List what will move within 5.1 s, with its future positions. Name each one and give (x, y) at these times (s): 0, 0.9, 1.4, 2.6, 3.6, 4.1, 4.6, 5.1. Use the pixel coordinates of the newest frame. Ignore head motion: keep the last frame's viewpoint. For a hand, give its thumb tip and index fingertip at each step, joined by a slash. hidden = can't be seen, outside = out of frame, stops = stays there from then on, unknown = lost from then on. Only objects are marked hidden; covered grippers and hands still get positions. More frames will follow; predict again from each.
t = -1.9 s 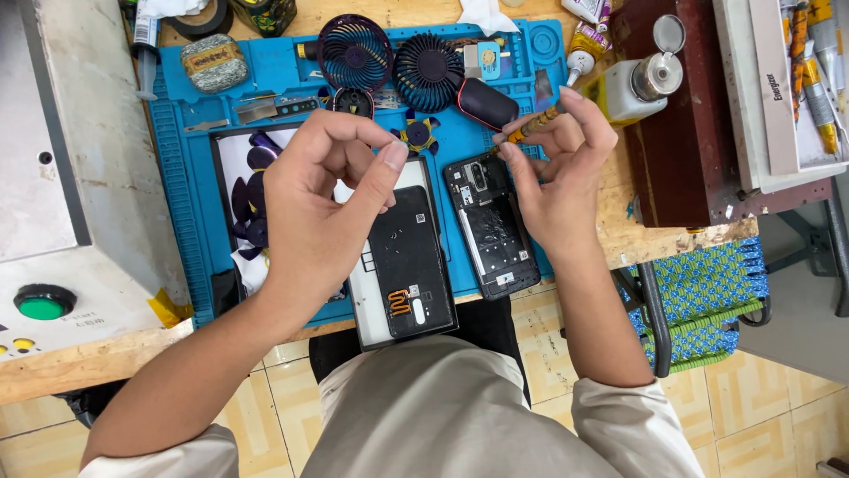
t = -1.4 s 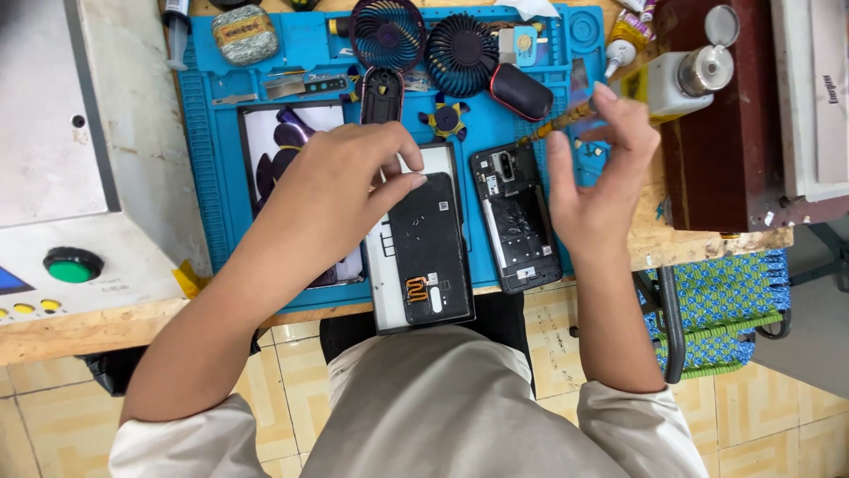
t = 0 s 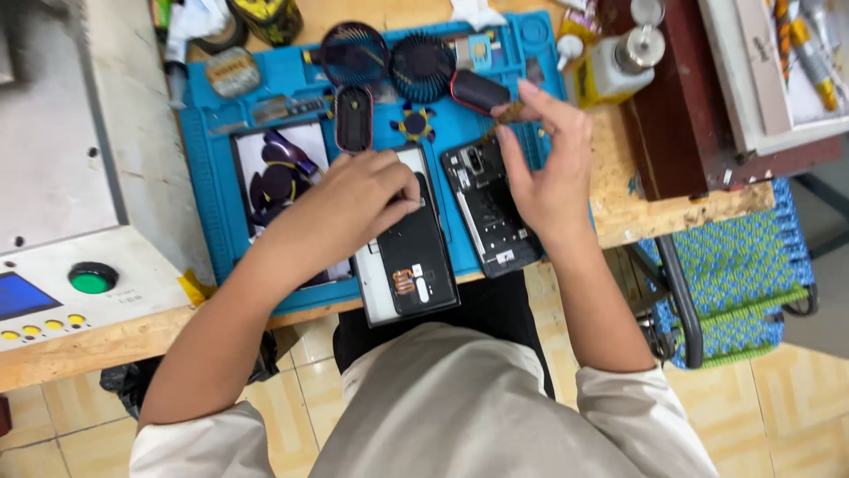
orange precision screwdriver: (512, 113) (506, 104) (581, 150) (559, 195) (624, 232) (551, 213) (529, 216) (531, 211)
opened black smartphone: (490, 207) (490, 207) (490, 207) (490, 207) (490, 196) (486, 170) stops
left hand: (415, 207)/(408, 209) (447, 202)/(445, 179) (450, 209)/(415, 167) (446, 209)/(430, 167) (500, 280)/(495, 233) (489, 251)/(481, 198) (390, 184)/(381, 164) (404, 239)/(393, 224)
right hand: (502, 127)/(526, 88) (498, 130)/(530, 66) (533, 164)/(664, 111) (496, 198)/(638, 185) (584, 224)/(708, 235) (520, 224)/(584, 206) (512, 228)/(554, 213) (531, 219)/(564, 201)

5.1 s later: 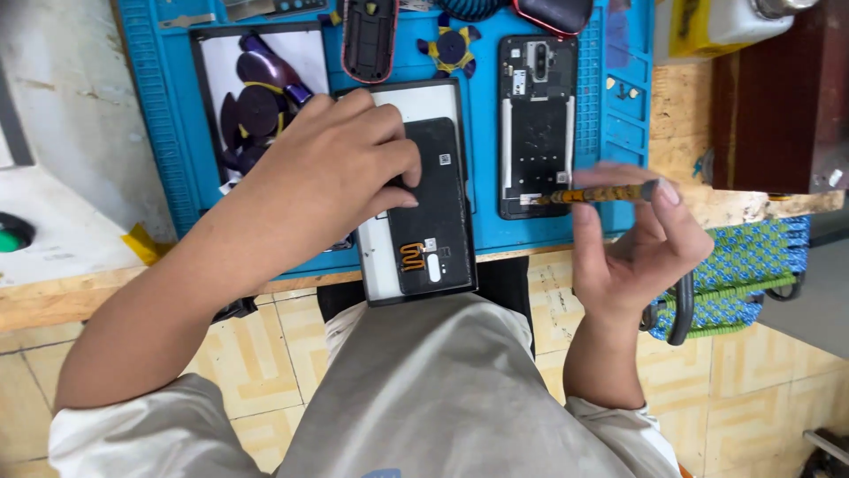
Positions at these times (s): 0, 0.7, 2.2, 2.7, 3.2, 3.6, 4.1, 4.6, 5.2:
orange precision screwdriver: (597, 195) (598, 193) (585, 190) (612, 198) (627, 221) (608, 228) (592, 242) (609, 203) (581, 214)
left hand: (415, 201)/(403, 182) (418, 193)/(407, 192) (427, 203)/(416, 192) (471, 217)/(467, 215) (491, 244)/(469, 201) (488, 237)/(465, 161) (482, 220)/(455, 155) (476, 196)/(452, 158) (422, 132)/(408, 129)
right hand: (587, 202)/(658, 195) (583, 199)/(656, 194) (547, 200)/(631, 183) (566, 198)/(665, 200) (576, 226)/(741, 217) (547, 221)/(725, 241) (531, 214)/(696, 277) (566, 200)/(683, 202) (545, 217)/(629, 222)

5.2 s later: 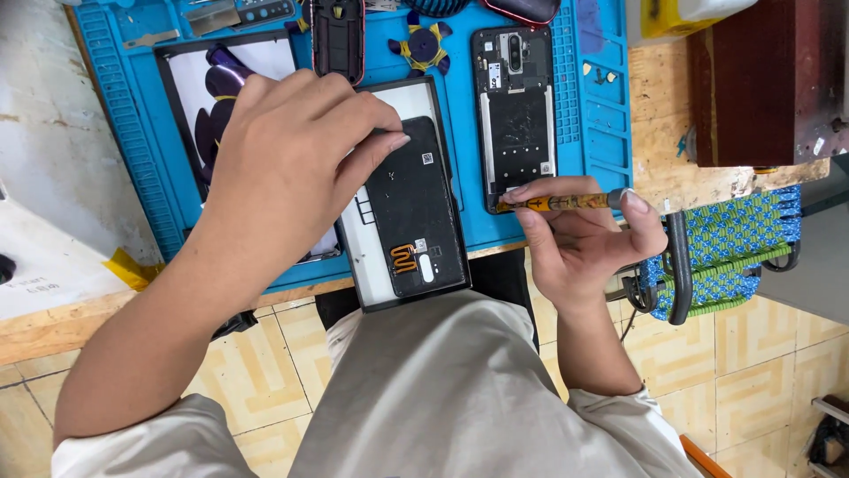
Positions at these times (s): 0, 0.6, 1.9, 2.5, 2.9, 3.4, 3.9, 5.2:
orange precision screwdriver: (564, 202) (548, 206) (533, 211) (531, 204) (535, 196) (615, 187) (587, 211) (602, 194)
left hand: (399, 131)/(385, 129) (395, 198)/(383, 187) (437, 191)/(447, 180) (426, 176)/(461, 174) (453, 214)/(452, 195) (464, 229)/(453, 192) (463, 220)/(451, 183) (389, 133)/(384, 111)
right hand: (530, 208)/(612, 206) (511, 226)/(592, 207) (534, 225)/(572, 220) (520, 203)/(567, 199) (507, 202)/(563, 194) (550, 196)/(751, 160) (517, 197)/(720, 219) (562, 203)/(648, 198)

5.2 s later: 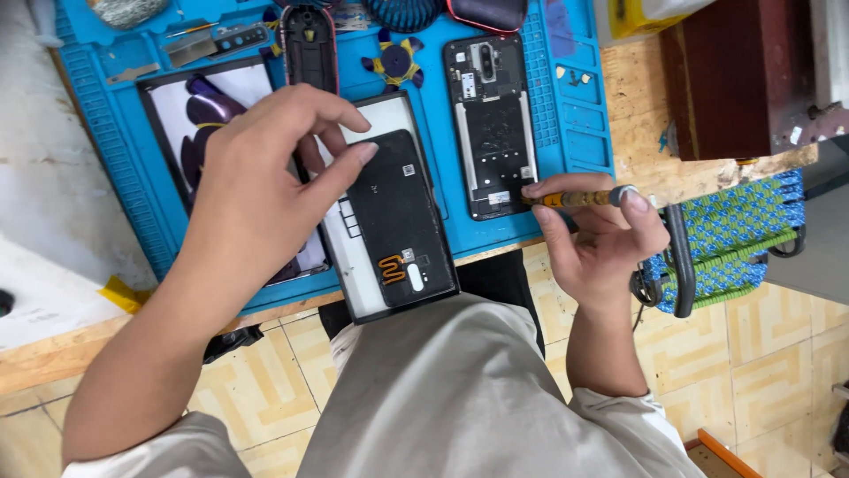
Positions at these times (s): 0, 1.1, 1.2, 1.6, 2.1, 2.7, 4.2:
orange precision screwdriver: (578, 198) (573, 202) (565, 201) (568, 196) (592, 223) (566, 282) (614, 198)
left hand: (366, 151)/(358, 131) (394, 188)/(379, 186) (398, 191)/(389, 185) (409, 185)/(366, 181) (409, 303)/(431, 274) (414, 281)/(437, 256) (366, 158)/(358, 146)
right hand: (543, 208)/(619, 202) (541, 223)/(614, 207) (551, 209)/(600, 202) (543, 200)/(607, 191) (530, 229)/(722, 195) (501, 271)/(487, 245) (576, 206)/(663, 197)

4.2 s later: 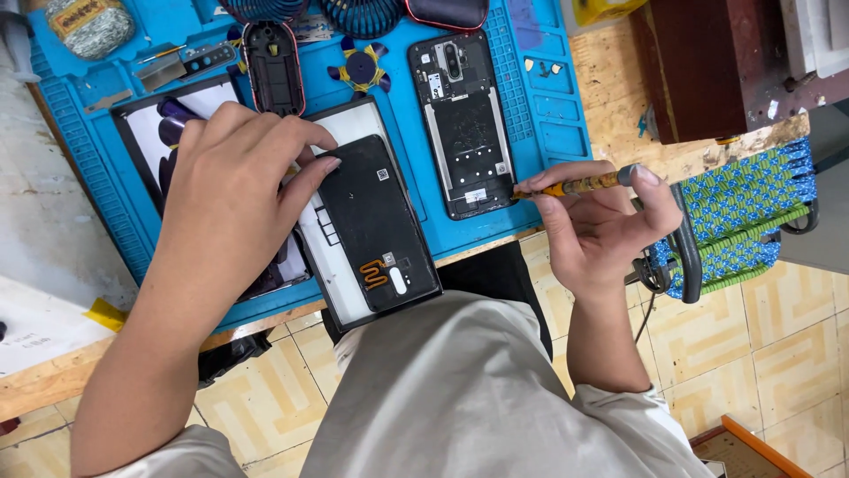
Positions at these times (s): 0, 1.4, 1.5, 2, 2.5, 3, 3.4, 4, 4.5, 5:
orange precision screwdriver: (578, 185) (555, 187) (559, 187) (548, 181) (517, 189) (491, 221) (482, 227) (595, 170) (585, 170) (559, 175)
left hand: (333, 163)/(323, 152) (362, 187)/(355, 194) (357, 177)/(350, 198) (381, 200)/(362, 197) (411, 238)/(391, 207) (414, 235)/(389, 197) (412, 230)/(397, 205) (334, 170)/(319, 145) (329, 183)/(326, 158) (348, 202)/(339, 184)
right hand: (545, 195)/(622, 181) (556, 191)/(597, 183) (545, 190)/(590, 179) (526, 193)/(577, 166) (477, 203)/(605, 153) (451, 211)/(563, 223) (431, 216)/(539, 239) (562, 174)/(656, 164) (550, 177)/(628, 164) (541, 187)/(594, 171)

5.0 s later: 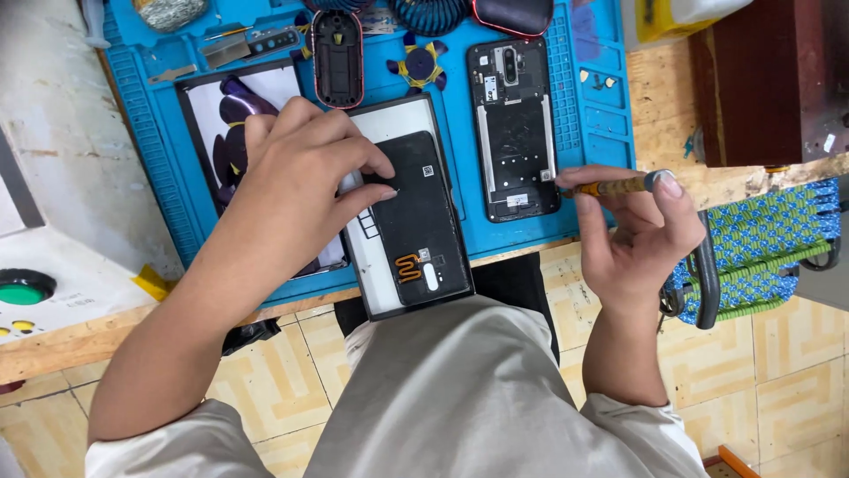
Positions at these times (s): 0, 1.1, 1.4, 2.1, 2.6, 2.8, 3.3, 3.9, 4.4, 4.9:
left hand: (391, 195)/(385, 177) (405, 186)/(395, 191) (404, 183)/(393, 193) (404, 181)/(406, 187) (384, 156)/(415, 157) (392, 160)/(421, 163) (394, 163)/(410, 167) (414, 183)/(420, 186) (418, 188)/(421, 171) (428, 203)/(424, 185)
right hand: (589, 198)/(656, 186) (586, 193)/(655, 193) (613, 196)/(670, 189) (607, 190)/(671, 192) (598, 189)/(659, 183) (591, 194)/(658, 183) (598, 192)/(660, 187) (594, 189)/(654, 179) (579, 192)/(667, 174) (565, 197)/(655, 170)

